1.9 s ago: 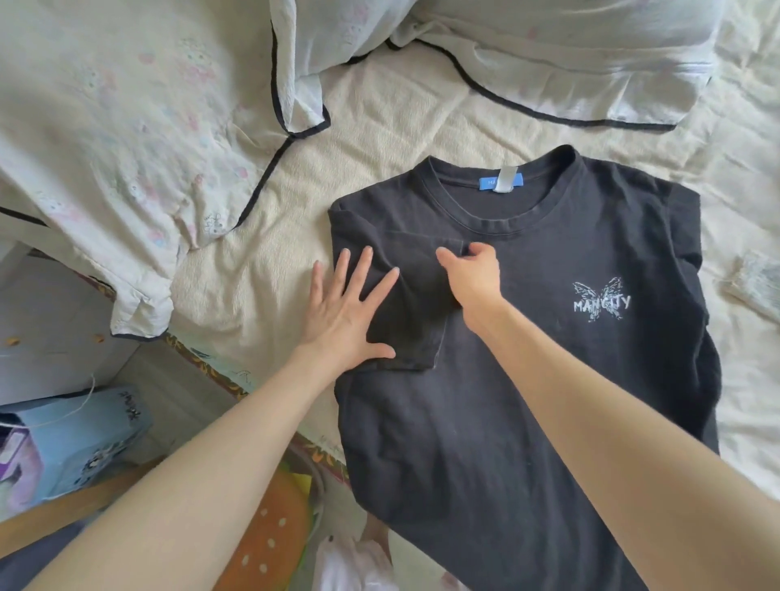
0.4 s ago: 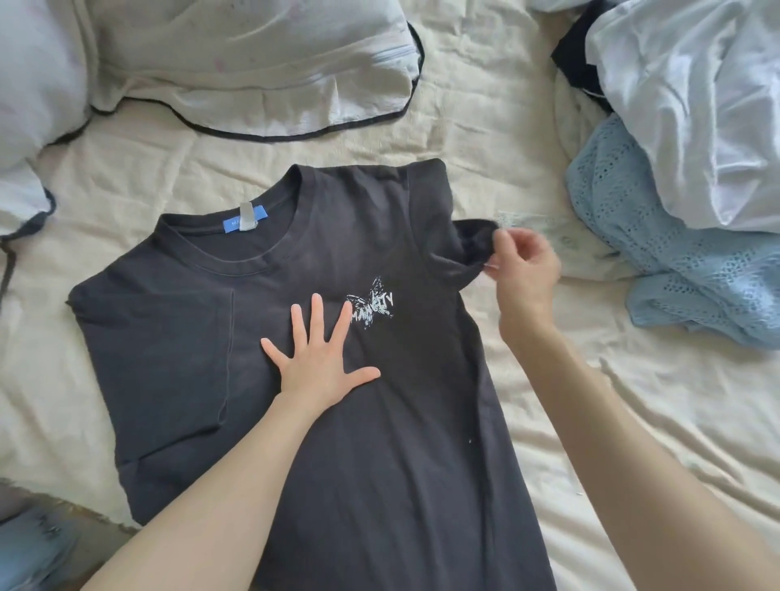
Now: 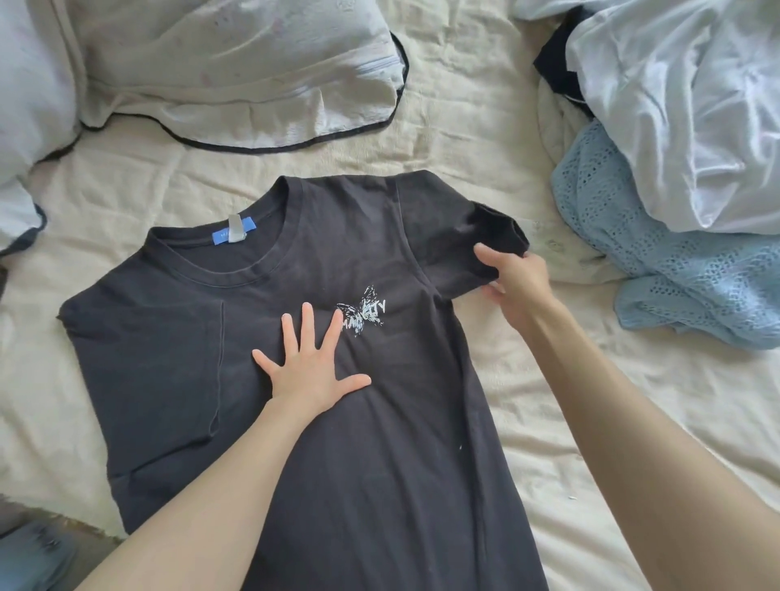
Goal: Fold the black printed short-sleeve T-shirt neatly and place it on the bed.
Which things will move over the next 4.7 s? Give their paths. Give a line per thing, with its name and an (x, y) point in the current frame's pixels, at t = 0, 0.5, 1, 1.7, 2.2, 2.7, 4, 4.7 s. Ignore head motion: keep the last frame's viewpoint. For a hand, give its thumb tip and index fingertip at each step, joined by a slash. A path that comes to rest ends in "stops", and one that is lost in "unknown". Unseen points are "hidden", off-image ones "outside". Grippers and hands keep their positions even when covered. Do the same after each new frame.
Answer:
black butterfly-print T-shirt: (329, 426) (316, 421) (329, 400) (315, 402) (319, 410) (308, 404) (344, 478) (361, 487)
left hand: (372, 372)/(336, 308) (268, 288)/(281, 277) (373, 183)/(370, 189) (323, 237)/(315, 245) (345, 350)/(346, 310) (353, 538)/(344, 484) outside outside
right hand: (476, 245)/(481, 243) (384, 375)/(370, 343) (433, 297)/(435, 298) (386, 334)/(386, 335) (382, 339)/(381, 299) (438, 499)/(439, 462) outside outside

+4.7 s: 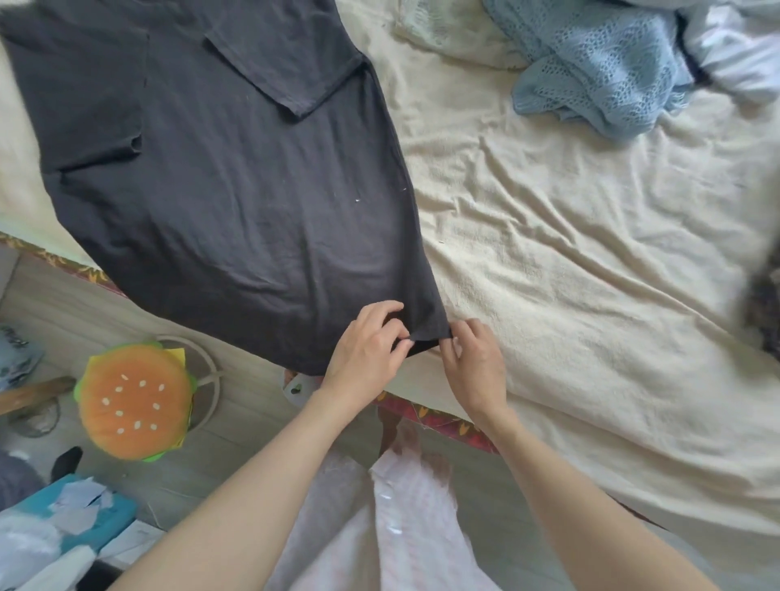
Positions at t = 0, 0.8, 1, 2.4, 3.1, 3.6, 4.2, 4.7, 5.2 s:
black butterfly-print T-shirt: (250, 165) (242, 172) (226, 175) (221, 185) (211, 208) (214, 211) (181, 335) (133, 232) (168, 114)
left hand: (405, 341)/(398, 342) (383, 384)/(399, 365) (293, 356)/(306, 342) (160, 399)/(155, 394) (117, 428)/(126, 420) (107, 431)/(115, 421) (19, 553)/(34, 523) outside outside
right hand: (447, 335)/(444, 331) (450, 338)/(451, 313) (375, 322)/(375, 287) (291, 340)/(282, 301) (431, 335)/(434, 319) (446, 328)/(447, 329) (502, 406)/(503, 412) (467, 217)/(472, 213) outside

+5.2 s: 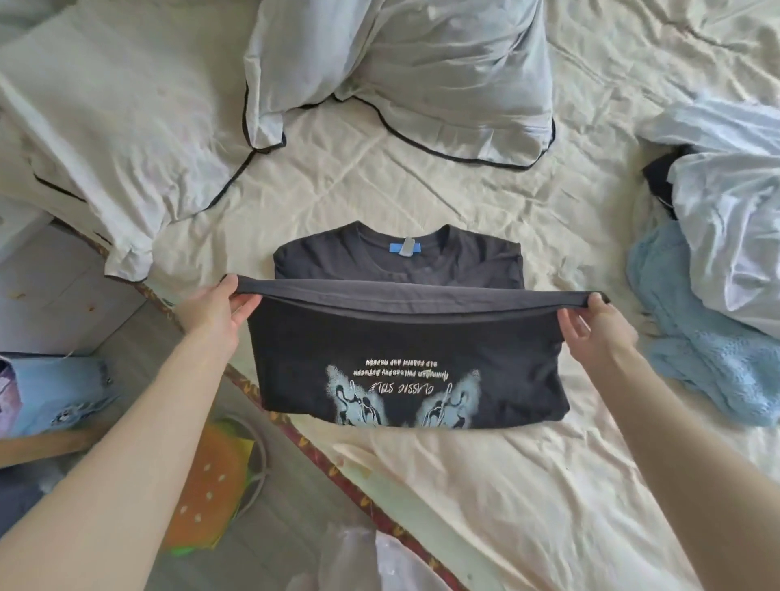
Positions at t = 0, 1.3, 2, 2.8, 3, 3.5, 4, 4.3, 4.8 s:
black butterfly-print T-shirt: (408, 335) (407, 314) (404, 314) (403, 317) (403, 317) (407, 323) (485, 322) stops
left hand: (236, 279)/(234, 280) (338, 270)/(341, 247) (360, 398)/(354, 376) (278, 386)/(271, 382) (270, 396)/(268, 389) (280, 351)/(286, 347) (541, 390)/(535, 372) (456, 412)/(464, 385) (446, 409)/(459, 395)
right hand: (585, 295)/(593, 296) (465, 271)/(465, 251) (416, 409)/(413, 376) (407, 423)/(411, 385) (401, 427)/(405, 390) (420, 403)/(421, 387) (578, 381)/(551, 381) (541, 376)/(540, 383) (560, 389)/(553, 391)

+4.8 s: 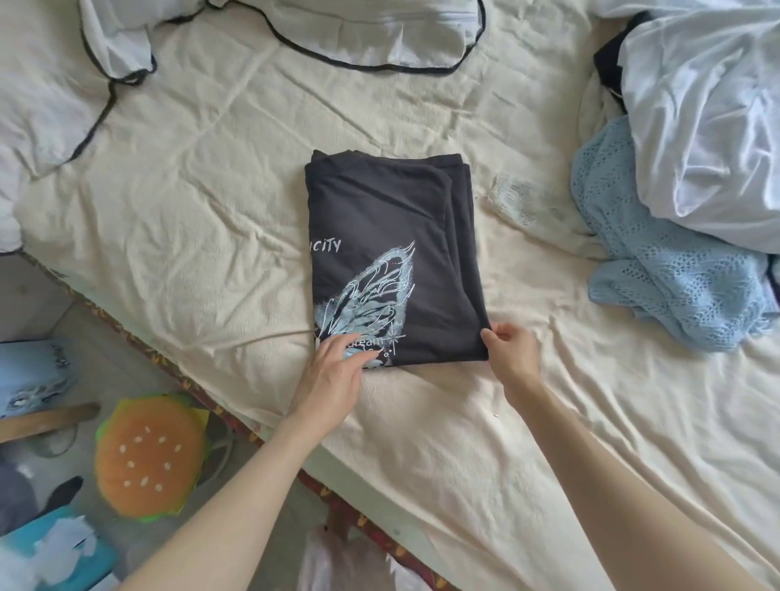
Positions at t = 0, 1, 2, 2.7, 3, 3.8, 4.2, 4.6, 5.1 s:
black butterfly-print T-shirt: (395, 258) (397, 371) (401, 336) (400, 336) (399, 336) (439, 511) outside outside outside
left hand: (354, 364)/(371, 348) (320, 469)/(311, 472) (380, 338)/(384, 303) (370, 335)/(366, 294) (324, 326)/(305, 304) (325, 479)/(326, 452) outside outside outside
right hand: (487, 331)/(479, 334) (482, 461)/(490, 474) (428, 338)/(426, 308) (441, 345)/(444, 313) (469, 331)/(496, 315) (555, 544)/(555, 521) outside outside outside

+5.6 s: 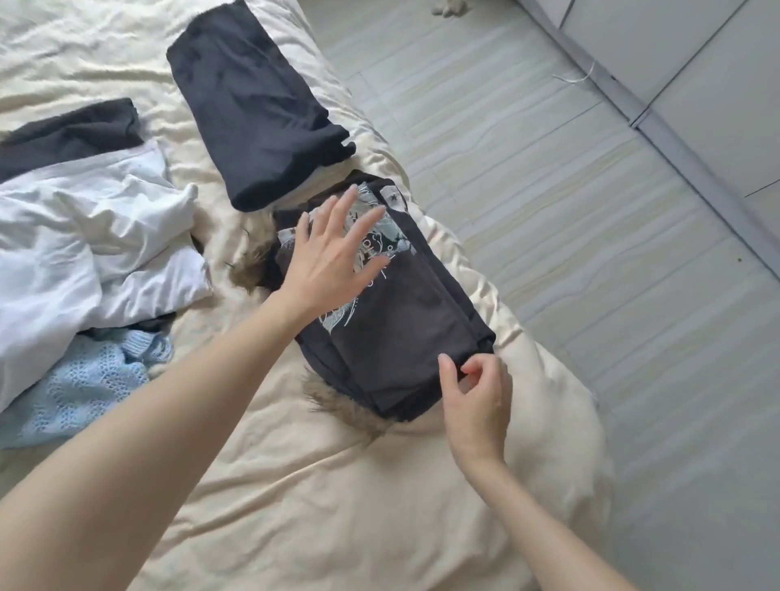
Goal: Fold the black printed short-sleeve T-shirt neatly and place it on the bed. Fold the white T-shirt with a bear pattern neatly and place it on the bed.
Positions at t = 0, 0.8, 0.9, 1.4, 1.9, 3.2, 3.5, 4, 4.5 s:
black butterfly-print T-shirt: (384, 299) (343, 293) stops
white bear-pattern T-shirt: (79, 250) (79, 250) (79, 250) (79, 250) (70, 258) outside outside outside outside
left hand: (383, 255)/(378, 205) (323, 359)/(308, 308) (267, 397)/(242, 350) (108, 531)/(58, 494) (112, 534)/(88, 486) outside unknown
right hand: (447, 352)/(459, 370) (382, 403)/(380, 350) (351, 426)/(345, 375) (88, 453)/(67, 411) (4, 374)/outside outside unknown

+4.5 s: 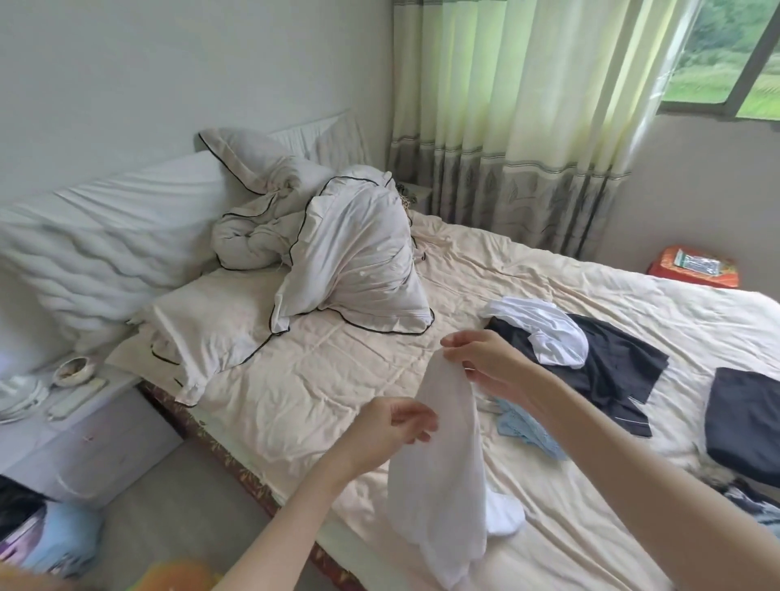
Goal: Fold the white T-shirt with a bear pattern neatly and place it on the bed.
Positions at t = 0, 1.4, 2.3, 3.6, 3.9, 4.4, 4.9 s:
white bear-pattern T-shirt: (445, 469) (421, 383) (435, 380) (430, 393) (448, 383) (458, 397) (421, 389)
left hand: (427, 417)/(438, 421) (415, 325)/(395, 329) (415, 306)/(416, 311) (459, 283)/(453, 278) (433, 346)/(438, 342) (367, 353)/(370, 357) (363, 301)/(362, 282)
right hand: (444, 359)/(440, 350) (497, 274)/(489, 280) (478, 277)/(469, 276) (462, 292)/(464, 301) (482, 238)/(473, 249) (532, 236)/(528, 249) (566, 258)/(552, 258)

